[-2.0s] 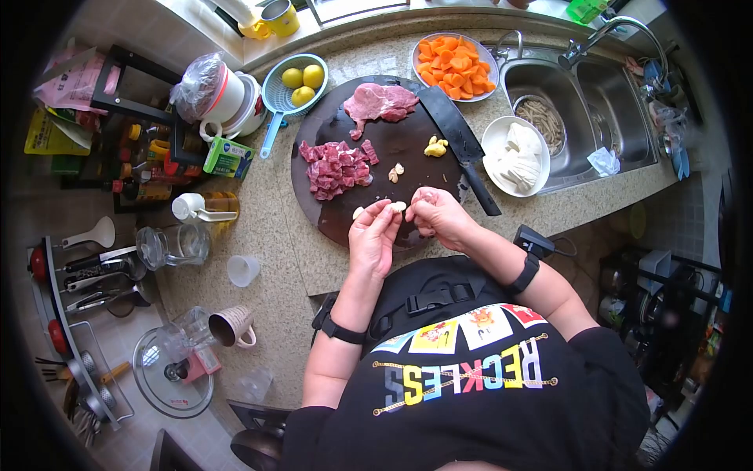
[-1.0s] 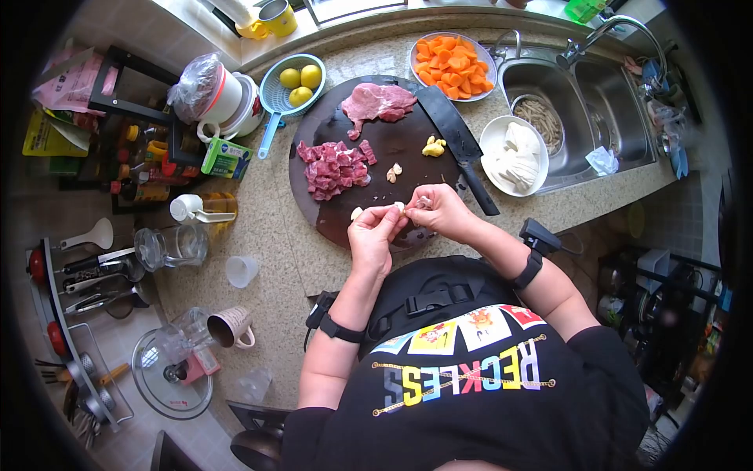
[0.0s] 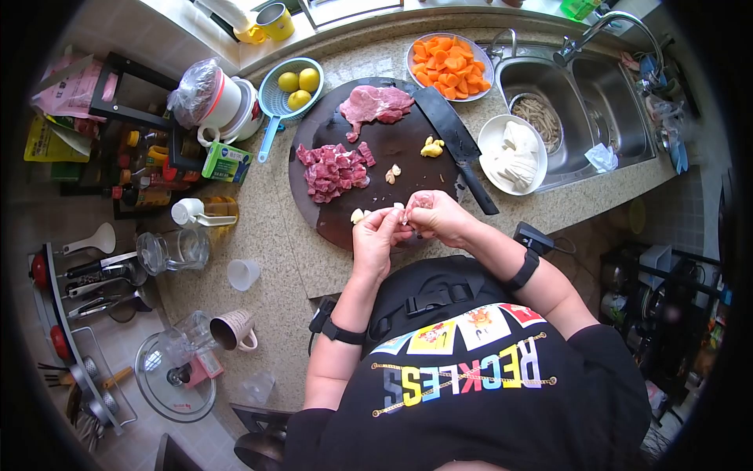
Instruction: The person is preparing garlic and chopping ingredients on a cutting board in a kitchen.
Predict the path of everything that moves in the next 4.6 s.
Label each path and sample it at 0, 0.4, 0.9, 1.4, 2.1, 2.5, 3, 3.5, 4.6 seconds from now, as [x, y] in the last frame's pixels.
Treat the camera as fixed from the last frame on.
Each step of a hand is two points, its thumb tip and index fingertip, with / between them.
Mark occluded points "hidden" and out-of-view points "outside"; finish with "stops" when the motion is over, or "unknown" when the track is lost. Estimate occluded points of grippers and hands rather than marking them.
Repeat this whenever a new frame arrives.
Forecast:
tan garlic clove: [389, 177] [389, 177] [389, 177] [389, 177] [389, 177] [394, 188] [399, 202] [402, 207] [408, 214]
left hand: [396, 209]/[402, 207] [385, 205]/[398, 202] [387, 205]/[394, 203] [391, 197]/[398, 196] [397, 196]/[392, 192] [393, 176]/[389, 169] [391, 190]/[393, 190] [396, 195]/[402, 201] [404, 201]/[408, 209]
right hand: [407, 213]/[410, 212] [414, 203]/[414, 203] [401, 210]/[400, 207] [403, 198]/[404, 200] [425, 195]/[425, 198] [418, 189]/[422, 194] [408, 195]/[407, 193] [414, 207]/[418, 205] [412, 211]/[420, 210]

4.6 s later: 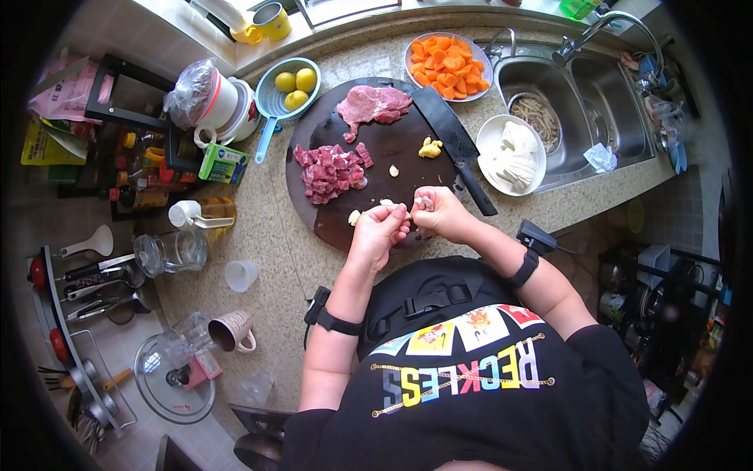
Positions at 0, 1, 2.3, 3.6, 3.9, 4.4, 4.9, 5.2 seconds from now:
left hand: [401, 203]/[406, 211] [404, 212]/[397, 199] stops

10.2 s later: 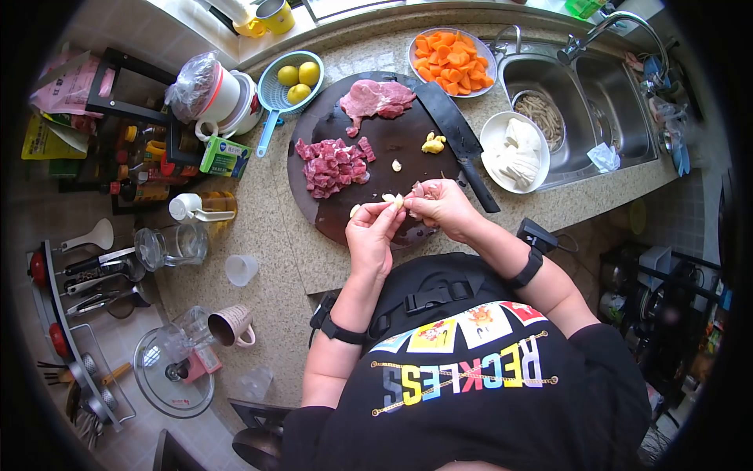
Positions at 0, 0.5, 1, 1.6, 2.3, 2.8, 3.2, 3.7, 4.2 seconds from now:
bunch of papery garlic skins: [420, 191] [422, 191] [423, 194] [424, 194] [424, 202] [422, 200] [427, 194] [414, 201] [441, 183]
left hand: [392, 205]/[390, 201] [401, 209]/[399, 205] [394, 206]/[398, 197] [391, 206]/[397, 200] [387, 208]/[387, 207] [374, 200]/[375, 202] [375, 202]/[376, 202] [362, 187]/[363, 183] [397, 165]/[394, 156]
right hand: [407, 199]/[412, 202] [407, 201]/[416, 202] [410, 207]/[417, 205] [414, 202]/[417, 200] [421, 190]/[423, 194] [416, 192]/[422, 194] [415, 203]/[419, 200] [410, 204]/[413, 200] [431, 189]/[434, 187]

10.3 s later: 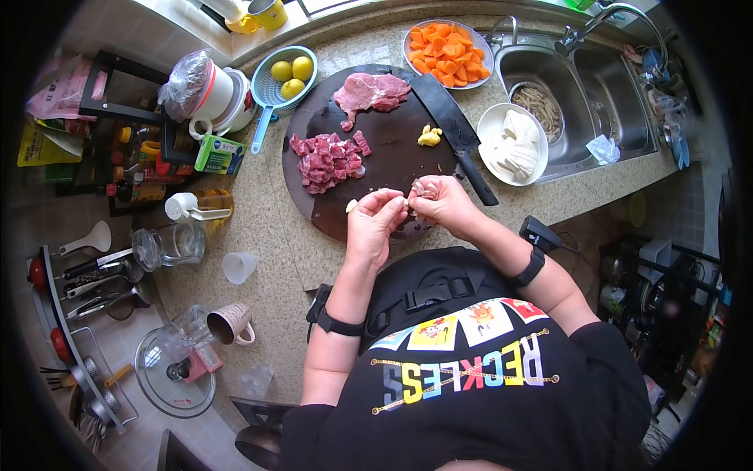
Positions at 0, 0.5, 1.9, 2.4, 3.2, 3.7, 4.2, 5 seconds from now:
small whitish garlic clove: [405, 201] [400, 210] [399, 203] [397, 202] [390, 197] [395, 198] [402, 203] [394, 198]

